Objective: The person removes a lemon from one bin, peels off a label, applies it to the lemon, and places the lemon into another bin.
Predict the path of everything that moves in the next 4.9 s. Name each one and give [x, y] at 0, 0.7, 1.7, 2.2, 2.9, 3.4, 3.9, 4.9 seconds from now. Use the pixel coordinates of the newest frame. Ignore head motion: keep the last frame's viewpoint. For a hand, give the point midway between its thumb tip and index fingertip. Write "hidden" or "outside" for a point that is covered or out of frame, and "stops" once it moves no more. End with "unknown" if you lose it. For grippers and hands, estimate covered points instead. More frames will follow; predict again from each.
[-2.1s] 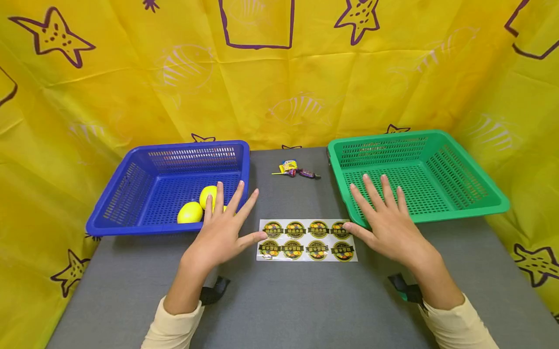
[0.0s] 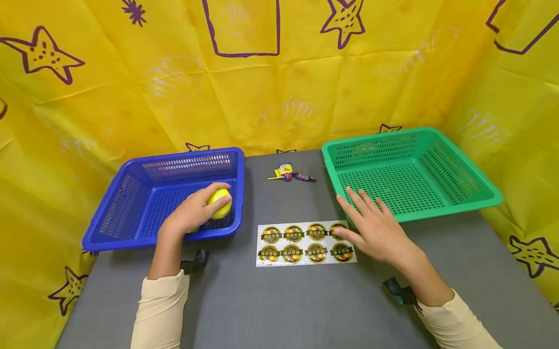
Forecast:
yellow lemon: [220, 204] [257, 181] [278, 202] [277, 205] stops
left hand: [226, 194] [258, 176] [283, 218] [282, 200] [277, 198] [275, 209] [274, 240] [270, 243]

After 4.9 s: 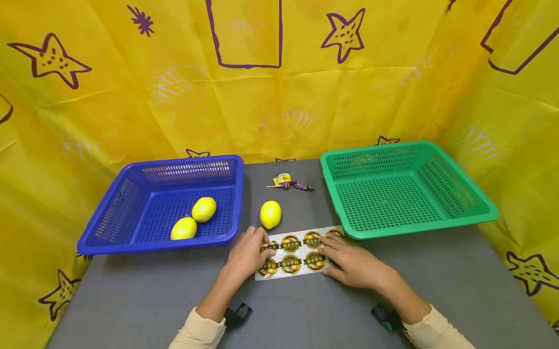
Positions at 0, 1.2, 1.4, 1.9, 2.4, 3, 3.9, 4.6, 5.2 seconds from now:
round black and gold sticker: [269, 246] [272, 210] [273, 211] [275, 207] stops
left hand: [267, 251] [266, 205] [266, 205] [266, 203] [272, 206] [269, 207] [267, 213] [264, 211] [263, 210]
right hand: [320, 264] [282, 219] [270, 209] [268, 213] [272, 214] [271, 214] [276, 206] [279, 207] [274, 207]

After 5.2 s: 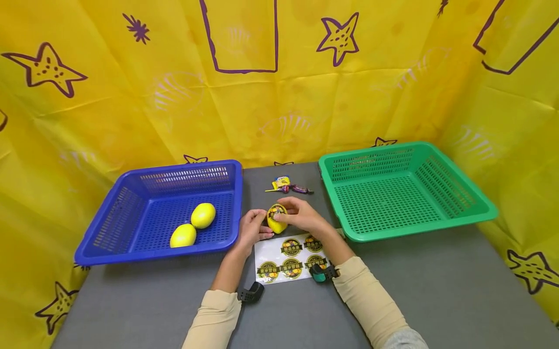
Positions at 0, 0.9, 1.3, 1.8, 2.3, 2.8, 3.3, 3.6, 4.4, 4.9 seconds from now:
yellow lemon: [277, 219] [292, 184] [340, 169] [342, 185] stops
yellow lemon: [203, 215] [203, 215] [203, 215] [203, 215] [203, 215] [203, 215] [203, 215] [205, 215] [211, 220] [216, 192]
round black and gold sticker: [278, 212] [295, 181] [342, 161] [339, 179] stops
left hand: [262, 214] [265, 217] [265, 219] [266, 219] [268, 220] [277, 218] [227, 205] [205, 213] [212, 221] [223, 187]
right hand: [273, 211] [286, 183] [332, 167] [338, 186] [338, 182] [335, 206] [334, 215] stops

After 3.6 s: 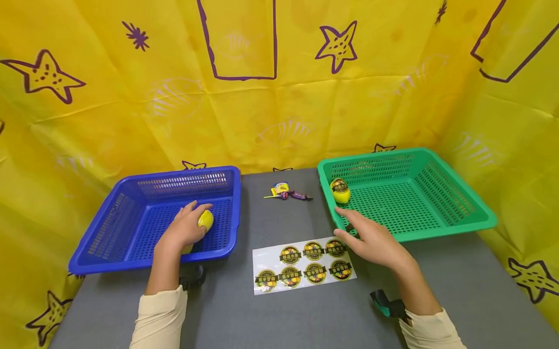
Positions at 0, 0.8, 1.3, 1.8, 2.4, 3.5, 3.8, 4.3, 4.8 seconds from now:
yellow lemon: [204, 221] [209, 227] [215, 199] [279, 215] [283, 217] [306, 209] stops
left hand: [203, 219] [210, 228] [222, 192] [282, 214] [280, 212] [283, 235] [287, 256] stops
right hand: [334, 222] [333, 222] [334, 222] [333, 221] [333, 221] [322, 231] [303, 266] [309, 265] [301, 215]

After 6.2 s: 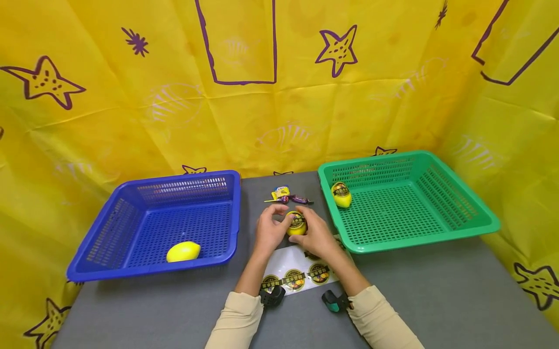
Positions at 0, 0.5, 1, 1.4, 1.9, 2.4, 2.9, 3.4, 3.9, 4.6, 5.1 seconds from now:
yellow lemon: [296, 225] [296, 225] [297, 226] [296, 226] [295, 226] [294, 225] [289, 223] [343, 177] [361, 191] stops
round black and gold sticker: [295, 220] [297, 221] [297, 221] [296, 221] [294, 220] [292, 221] [287, 219] [341, 172] [357, 187] stops
left hand: [288, 213] [287, 218] [289, 220] [288, 221] [283, 220] [281, 223] [251, 223] [242, 222] [244, 224] stops
right hand: [289, 223] [289, 223] [294, 215] [298, 215] [299, 217] [285, 224] [284, 221] [337, 173] [354, 187] [355, 190] [363, 196]

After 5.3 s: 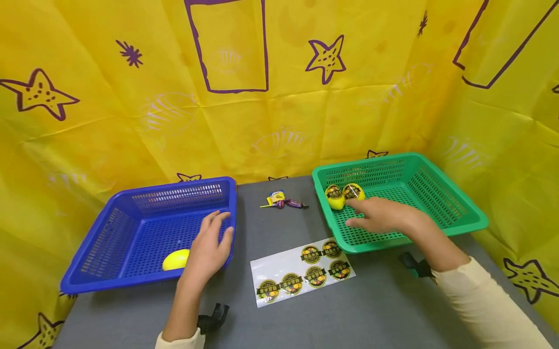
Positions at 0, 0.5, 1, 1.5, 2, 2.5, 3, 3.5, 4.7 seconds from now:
yellow lemon: [178, 260] [183, 253] [190, 247] [199, 219] [257, 207] [279, 217] [279, 229] stops
left hand: [224, 224] [190, 255] [193, 250] [200, 213] [257, 201] [273, 212] [271, 218] [274, 217] [276, 219]
right hand: [344, 216] [338, 240] [338, 241] [338, 242] [338, 241] [338, 243] [339, 245] [339, 244] [311, 270]

